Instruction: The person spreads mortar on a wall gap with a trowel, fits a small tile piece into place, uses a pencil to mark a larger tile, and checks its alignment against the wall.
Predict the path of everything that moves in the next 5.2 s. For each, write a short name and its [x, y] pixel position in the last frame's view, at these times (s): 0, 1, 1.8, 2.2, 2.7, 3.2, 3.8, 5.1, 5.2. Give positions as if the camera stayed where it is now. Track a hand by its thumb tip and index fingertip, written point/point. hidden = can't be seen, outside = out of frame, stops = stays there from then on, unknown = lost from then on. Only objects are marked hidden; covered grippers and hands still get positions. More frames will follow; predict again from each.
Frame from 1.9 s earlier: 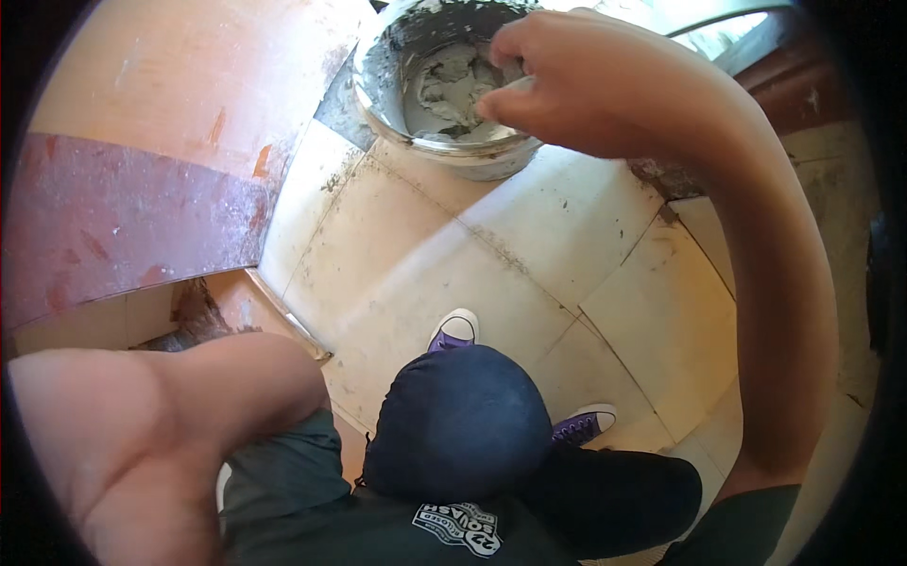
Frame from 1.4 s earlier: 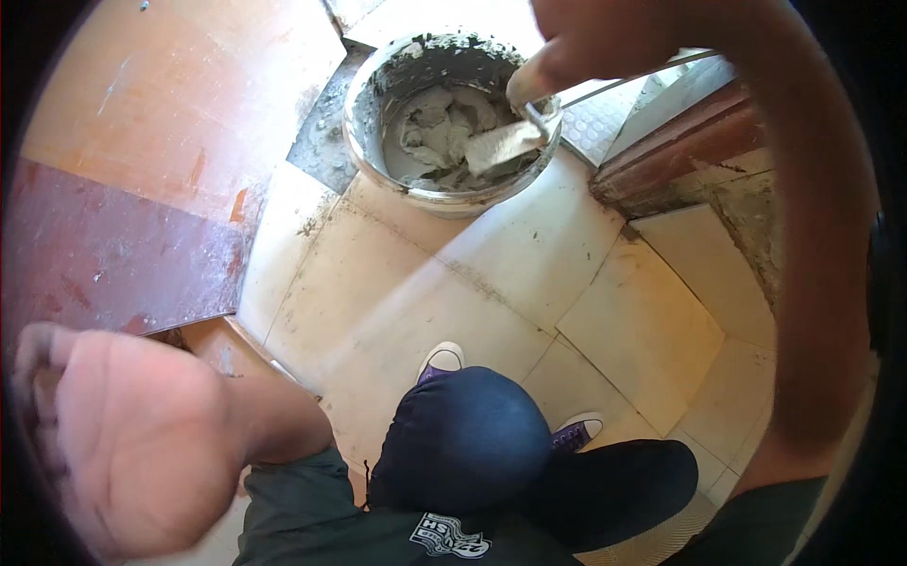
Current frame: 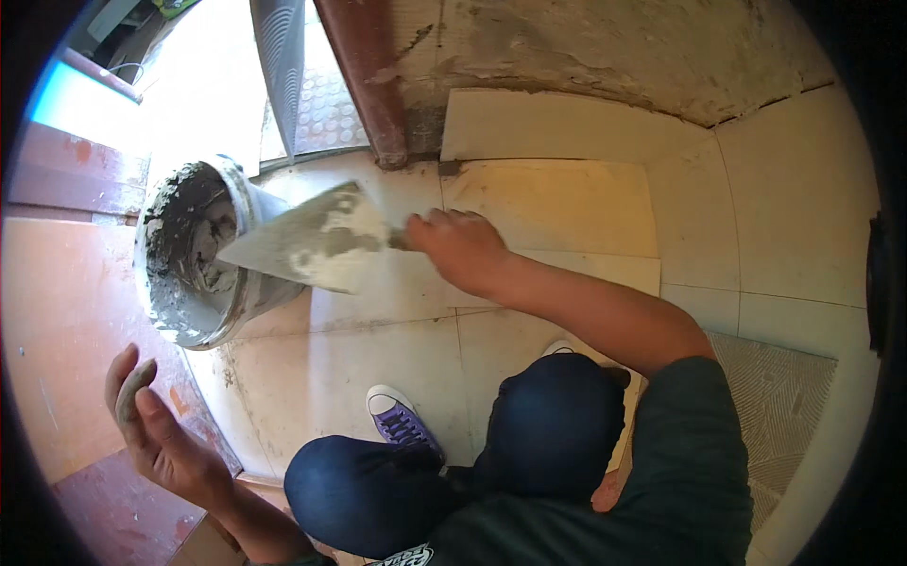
pointed steel trowel with wooden handle: [340, 238] [669, 230] [668, 230] [660, 222] [661, 217] [665, 214] [639, 231] [525, 229] [526, 229]
left hand: [132, 400]/[134, 364] [432, 153]/[420, 156] [425, 153]/[412, 151] [427, 151]/[417, 155] [443, 152]/[429, 152] [441, 179]/[440, 187] stops
right hand: [434, 246]/[424, 234] [652, 245]/[650, 256] [652, 242]/[650, 253] [640, 234]/[636, 240] [645, 232]/[642, 238] [652, 230]/[648, 233] [642, 253]/[637, 261] [541, 245]/[541, 264] [543, 245]/[543, 264]

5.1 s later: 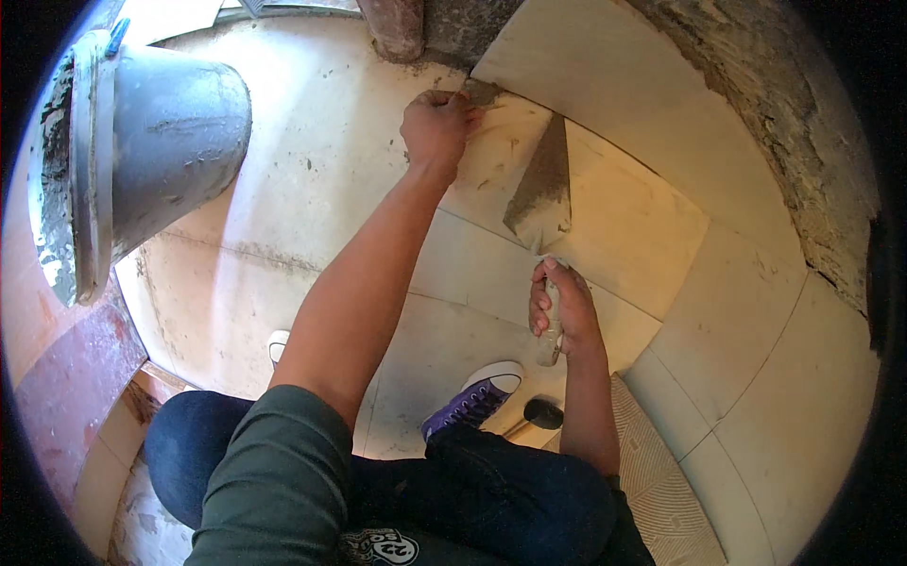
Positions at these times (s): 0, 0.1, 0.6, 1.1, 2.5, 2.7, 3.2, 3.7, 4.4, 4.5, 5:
pointed steel trowel with wooden handle: [541, 219] [543, 220] [544, 220] [544, 221] [534, 248] [534, 252] [609, 278] [696, 320] [698, 297] stops
left hand: [461, 98]/[463, 101] [463, 102]/[465, 104] [472, 98]/[469, 105] [474, 103]/[469, 108] [436, 106]/[445, 85] [436, 116]/[454, 90] [446, 157]/[430, 159] [467, 310]/[516, 261] unknown
right hand: [551, 257]/[538, 279] [554, 259]/[540, 279] [555, 262]/[543, 279] [556, 262]/[545, 281] [531, 298]/[527, 314] [531, 302]/[527, 316] [584, 335]/[572, 323] [662, 328]/[658, 325] [672, 300]/[663, 305] [675, 302]/[665, 307] [679, 304]/[669, 307]

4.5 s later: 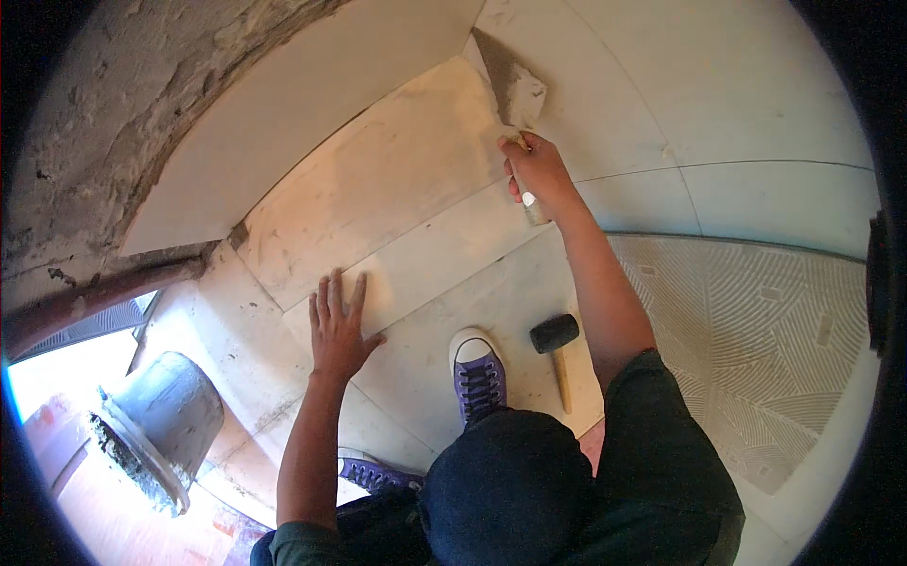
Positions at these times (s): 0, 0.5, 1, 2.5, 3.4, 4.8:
pointed steel trowel with wooden handle: [517, 109] [516, 109] [517, 109] [134, 366] hidden [148, 510]
right hand: [498, 142]/[504, 154] [498, 139]/[501, 151] [497, 143]/[501, 155] [241, 450]/[175, 415] [159, 499]/[144, 485] [491, 284]/[486, 285]

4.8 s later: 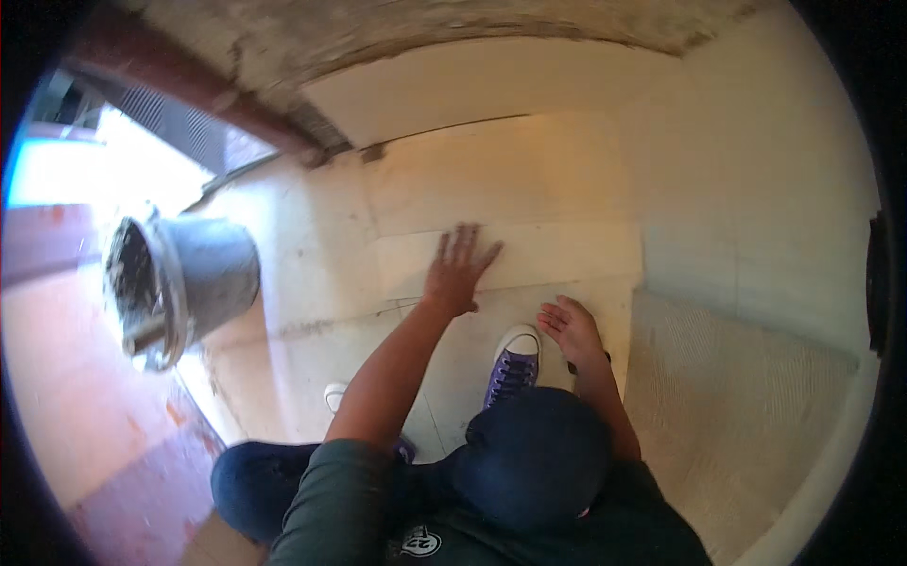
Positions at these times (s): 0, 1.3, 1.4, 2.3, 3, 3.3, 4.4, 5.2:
long narrow cream tile strip: [510, 256] [461, 266] [456, 266] [439, 251] stops
left hand: [476, 308]/[497, 243] [449, 349]/[420, 334] [439, 348]/[416, 336] [417, 331]/[412, 333] stops
right hand: [559, 299]/[551, 301] [491, 252]/[482, 246] [484, 252]/[476, 247] [447, 237]/[444, 236] [448, 234]/[449, 234] stops

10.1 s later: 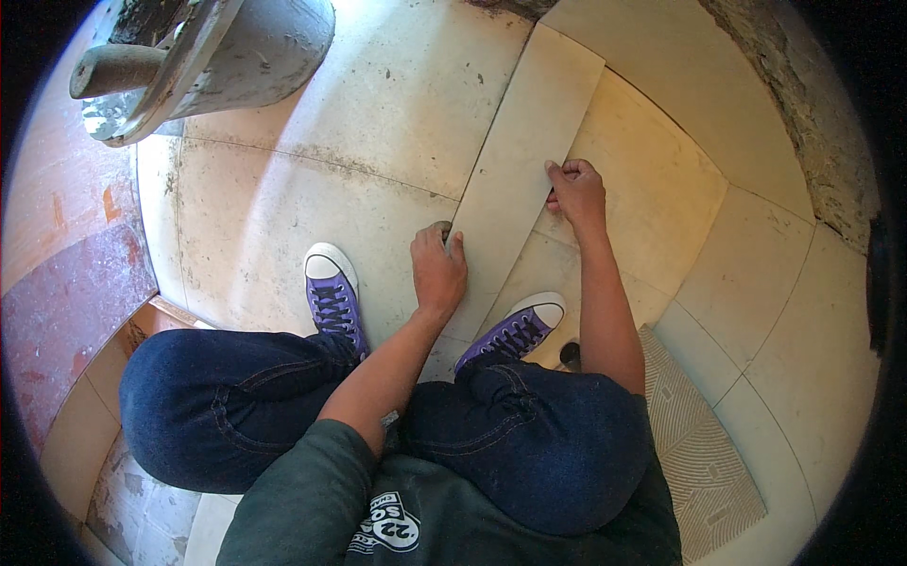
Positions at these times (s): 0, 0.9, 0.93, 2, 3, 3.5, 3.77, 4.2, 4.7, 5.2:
long narrow cream tile strip: [513, 170] [510, 184] [509, 183] [511, 182] [537, 209] [512, 213] [512, 196] [508, 184] stops
left hand: [458, 235]/[447, 227] [459, 236]/[446, 225] [458, 236]/[446, 224] [455, 233]/[447, 229] [459, 251]/[451, 243] [445, 248]/[437, 242] [436, 242]/[429, 238] stops
right hand: [549, 164]/[558, 176] [549, 167]/[556, 179] [548, 167]/[555, 179] [539, 178]/[550, 183] [559, 218]/[566, 227] [541, 218]/[545, 228] [537, 216]/[534, 224] [536, 210]/[544, 222] [537, 206]/[541, 231] [535, 203]/[540, 232]

